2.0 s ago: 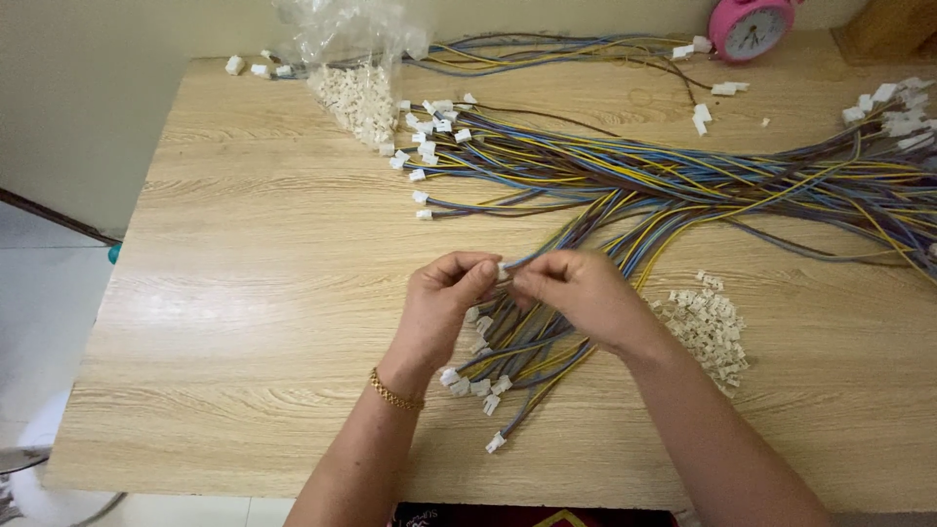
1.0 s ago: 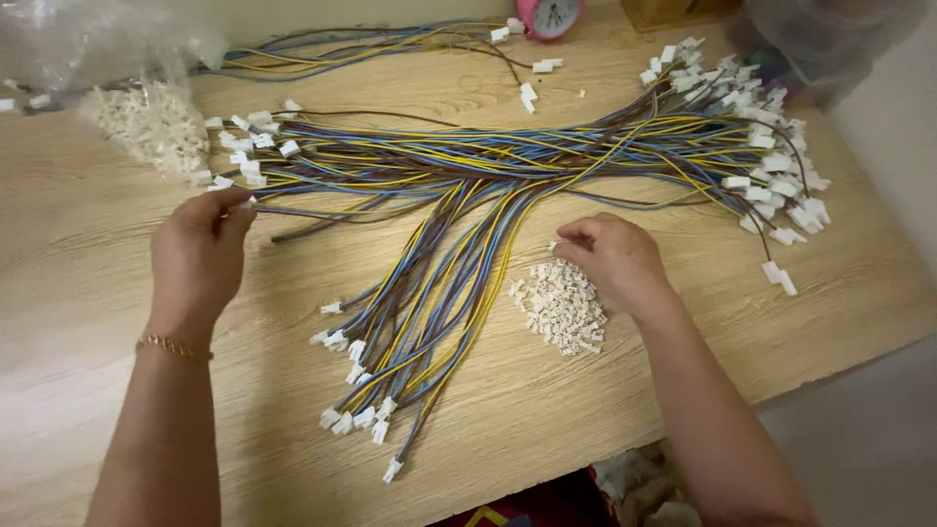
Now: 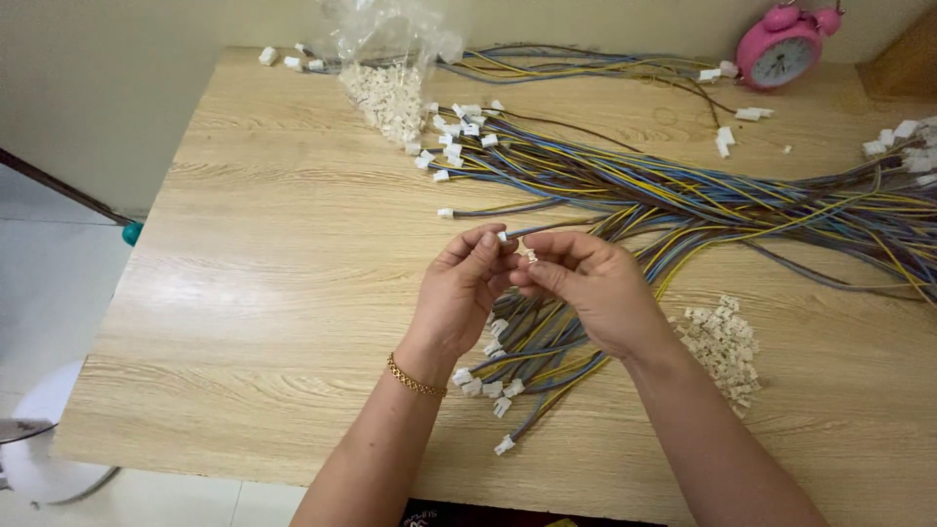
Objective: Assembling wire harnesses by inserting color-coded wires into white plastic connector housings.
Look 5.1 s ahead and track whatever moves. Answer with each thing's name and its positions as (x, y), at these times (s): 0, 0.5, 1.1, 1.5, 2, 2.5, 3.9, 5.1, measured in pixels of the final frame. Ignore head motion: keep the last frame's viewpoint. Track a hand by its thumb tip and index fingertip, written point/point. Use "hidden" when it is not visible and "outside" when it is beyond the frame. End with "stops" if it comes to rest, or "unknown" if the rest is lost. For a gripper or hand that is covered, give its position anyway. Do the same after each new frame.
wire harness with white connector: (502, 236) (508, 243) (513, 248) (523, 255) (526, 257) (522, 258) stops
left hand: (485, 239)/(499, 230) (497, 238)/(507, 242) (504, 248)/(513, 244) (510, 253)/(520, 252) (513, 256)/(520, 253) (509, 259)/(512, 256) (502, 256)/(508, 254) (509, 265)/(513, 263)
right hand: (536, 260)/(525, 247) (531, 272)/(533, 253) (537, 259)/(534, 244) (532, 264)/(524, 256) (535, 265)/(528, 256) (526, 268)/(520, 263) (534, 266)/(527, 263) (529, 274)/(525, 271)

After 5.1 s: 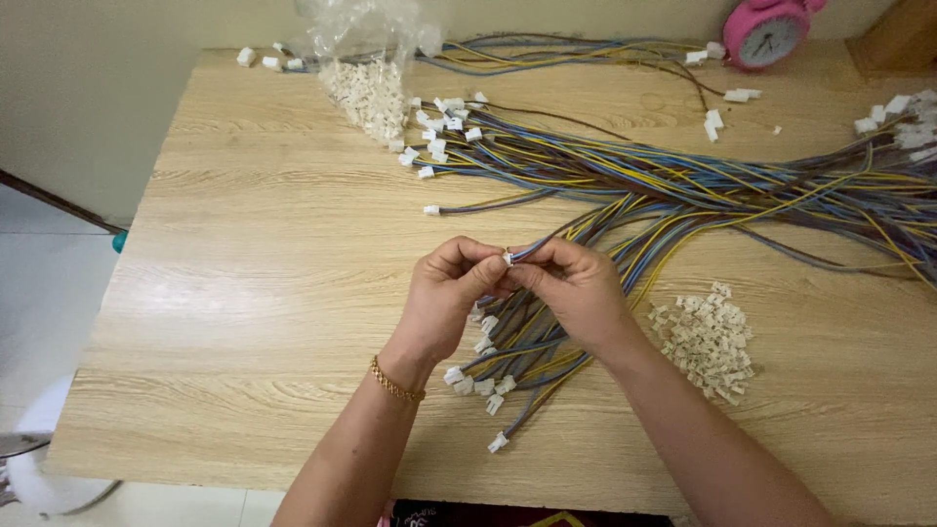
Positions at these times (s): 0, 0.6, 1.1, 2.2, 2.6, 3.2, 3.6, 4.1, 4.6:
wire harness with white connector: (508, 258) (477, 281) hidden hidden hidden hidden hidden hidden hidden
wire harness with white connector: hidden (459, 229) (461, 234) (467, 236) (476, 240) (494, 246) (491, 239) (504, 249) (514, 251)
small white plastic clip: hidden hidden hidden (734, 247) (686, 244) (515, 260) stops
left hand: (495, 261)/(500, 259) (452, 231)/(460, 219) (450, 229)/(463, 225) (454, 231)/(465, 232) (462, 237)/(473, 233) (479, 246)/(491, 239) (474, 241)/(487, 234) (487, 249)/(496, 244) (501, 254)/(509, 251)
right hand: (516, 269)/(512, 267) (694, 248)/(688, 241) (716, 289)/(722, 288) (738, 250)/(734, 256) (706, 240)/(693, 236) (529, 256)/(510, 257) (536, 253)/(520, 247) (520, 255)/(514, 253) (518, 261)/(513, 247)

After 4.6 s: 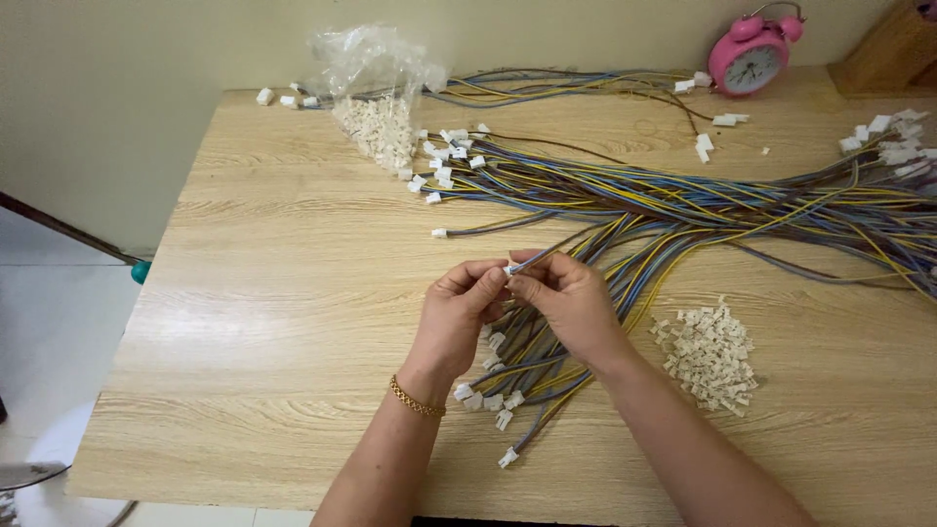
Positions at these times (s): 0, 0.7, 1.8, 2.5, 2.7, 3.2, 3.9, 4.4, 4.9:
wire harness with white connector: (511, 269) (506, 270) (490, 295) hidden hidden hidden hidden hidden hidden
wire harness with white connector: (439, 233) (439, 233) (472, 239) (484, 249) (489, 252) (493, 254) (490, 247) (503, 249) (500, 254)
small white plastic clip: hidden hidden (722, 293) (657, 265) (596, 264) (524, 265) (532, 256) (527, 252) (526, 260)
left hand: (498, 273)/(506, 269) (495, 271)/(498, 269) (472, 242)/(476, 232) (474, 251)/(485, 243) (479, 252)/(491, 247) (479, 254)/(492, 245) (476, 239)/(490, 242) (490, 244)/(503, 244) (492, 252)/(502, 250)
right hand: (514, 279)/(509, 265) (518, 276)/(511, 276) (731, 298)/(728, 285) (676, 267)/(664, 257) (614, 262)/(598, 259) (536, 254)/(525, 259) (539, 262)/(528, 247) (531, 256)/(524, 247) (536, 254)/(527, 253)

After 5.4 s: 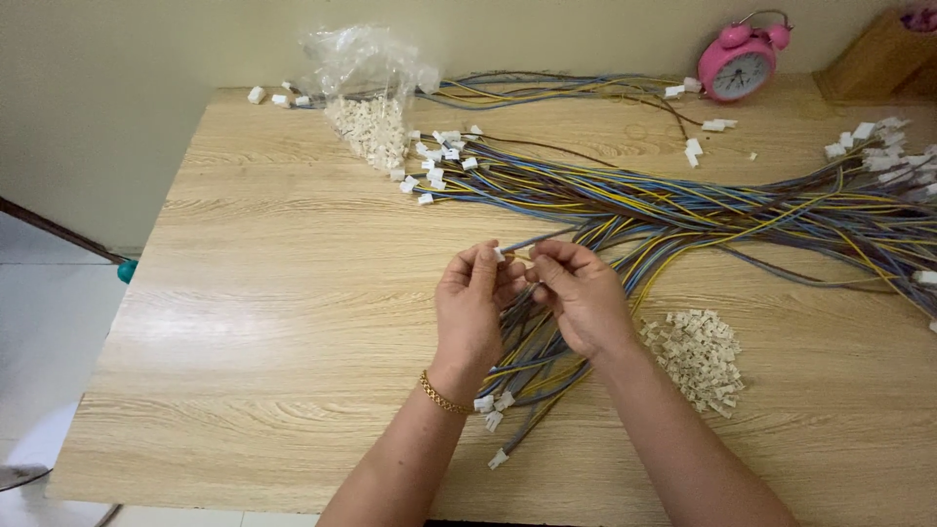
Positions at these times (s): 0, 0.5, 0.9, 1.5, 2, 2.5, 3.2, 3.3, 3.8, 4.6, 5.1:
wire harness with white connector: (498, 253) (533, 283) (527, 284) (527, 282) (519, 269) (501, 261) (504, 262) (506, 263) (506, 260) (514, 259) (505, 256)
small white plastic clip: (529, 265) (539, 288) (532, 290) (526, 263) (539, 259) (553, 262) (549, 269) (547, 270) (537, 275) (532, 263) (540, 276)
left hand: (486, 248)/(495, 249) (528, 271)/(540, 265) (519, 272)/(530, 271) (521, 269)/(529, 275) (503, 257)/(516, 252) (484, 252)/(494, 254) (487, 252)/(498, 255) (490, 251)/(499, 255) (488, 252)/(502, 253) (495, 255)/(503, 256) (493, 244)/(499, 250)
right hand: (544, 259)/(538, 252) (541, 246)/(548, 224) (527, 258)/(520, 241) (537, 271)/(529, 255) (545, 265)/(536, 254) (564, 271)/(557, 253) (561, 274)/(555, 264) (558, 277)/(553, 266) (550, 279)/(540, 266) (541, 267)/(532, 254) (542, 282)/(540, 270)

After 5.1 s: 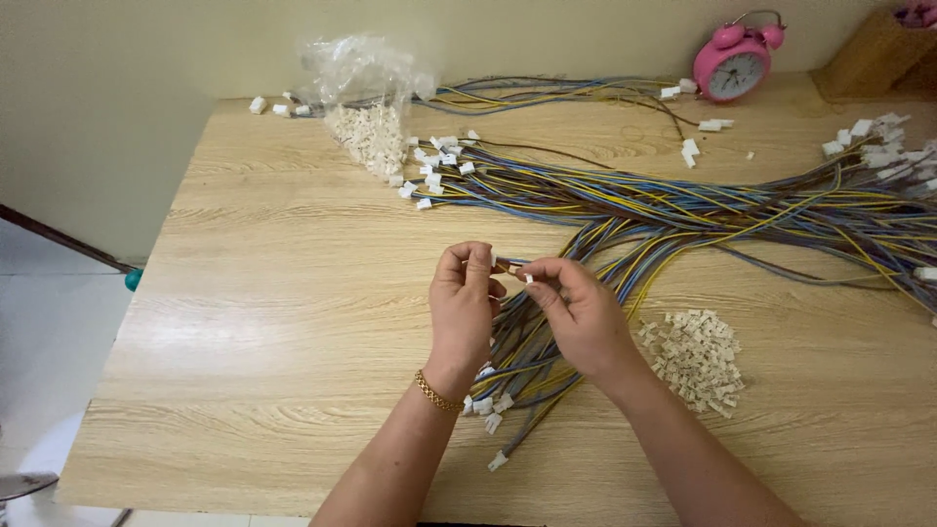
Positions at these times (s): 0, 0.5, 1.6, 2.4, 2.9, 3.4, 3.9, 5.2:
wire harness with white connector: (493, 259) (495, 261) (519, 279) (522, 282) (516, 279) (520, 268) (513, 268) (490, 304)
left hand: (481, 247)/(489, 253) (474, 254)/(487, 264) (506, 279)/(513, 276) (505, 283)/(512, 281) (500, 276)/(505, 277) (504, 266)/(511, 270) (499, 266)/(506, 267) (461, 251)/(469, 250)
right hand: (530, 284)/(528, 272) (525, 272)/(520, 257) (526, 288)/(521, 281) (533, 294)/(530, 293) (530, 290)/(525, 291) (534, 277)/(528, 279) (522, 275)/(521, 275) (740, 293)/(742, 291)

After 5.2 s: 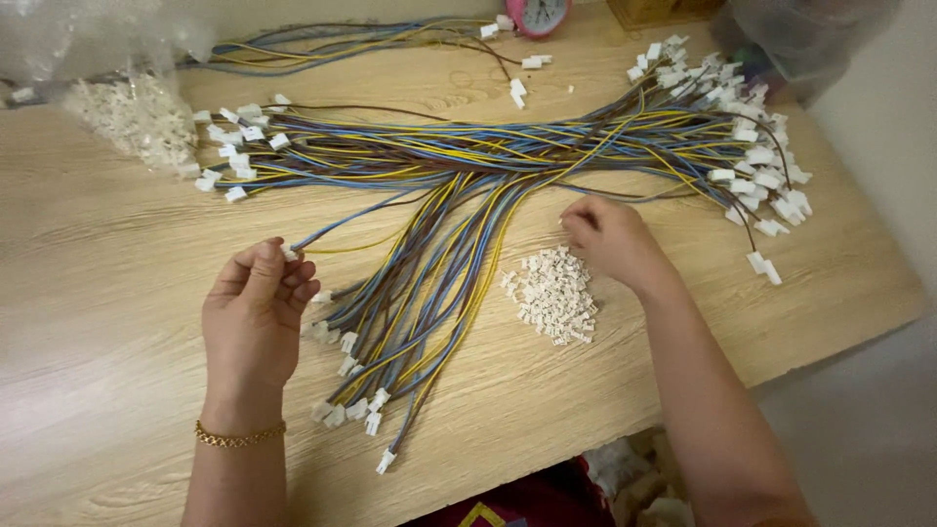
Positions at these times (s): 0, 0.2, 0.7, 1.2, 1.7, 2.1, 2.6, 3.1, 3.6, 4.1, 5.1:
wire harness with white connector: (288, 252) (294, 250) (326, 255) (314, 255) (321, 258) (320, 258) (322, 259) stops
small white plastic clip: (562, 221) (554, 205) (367, 258) (340, 269) (352, 271) (364, 273) (355, 278) (347, 275) (334, 257) stops
left hand: (266, 249)/(277, 245) (270, 246)/(283, 247) (302, 253)/(316, 253) (289, 253)/(305, 255) (299, 255)/(311, 254) (299, 256)/(312, 255) (296, 255)/(311, 257) (295, 255)/(313, 256) (306, 256)/(321, 256) (313, 254)/(323, 253) (305, 259)/(322, 258)
right hand: (566, 226)/(567, 223) (564, 204)/(557, 201) (379, 253)/(352, 247) (346, 270)/(328, 268) (360, 263)/(339, 262) (371, 260)/(357, 267) (372, 263)/(352, 270) (354, 277)/(345, 270) (340, 257)/(336, 253) (344, 258)/(340, 253) (343, 261)/(343, 262)

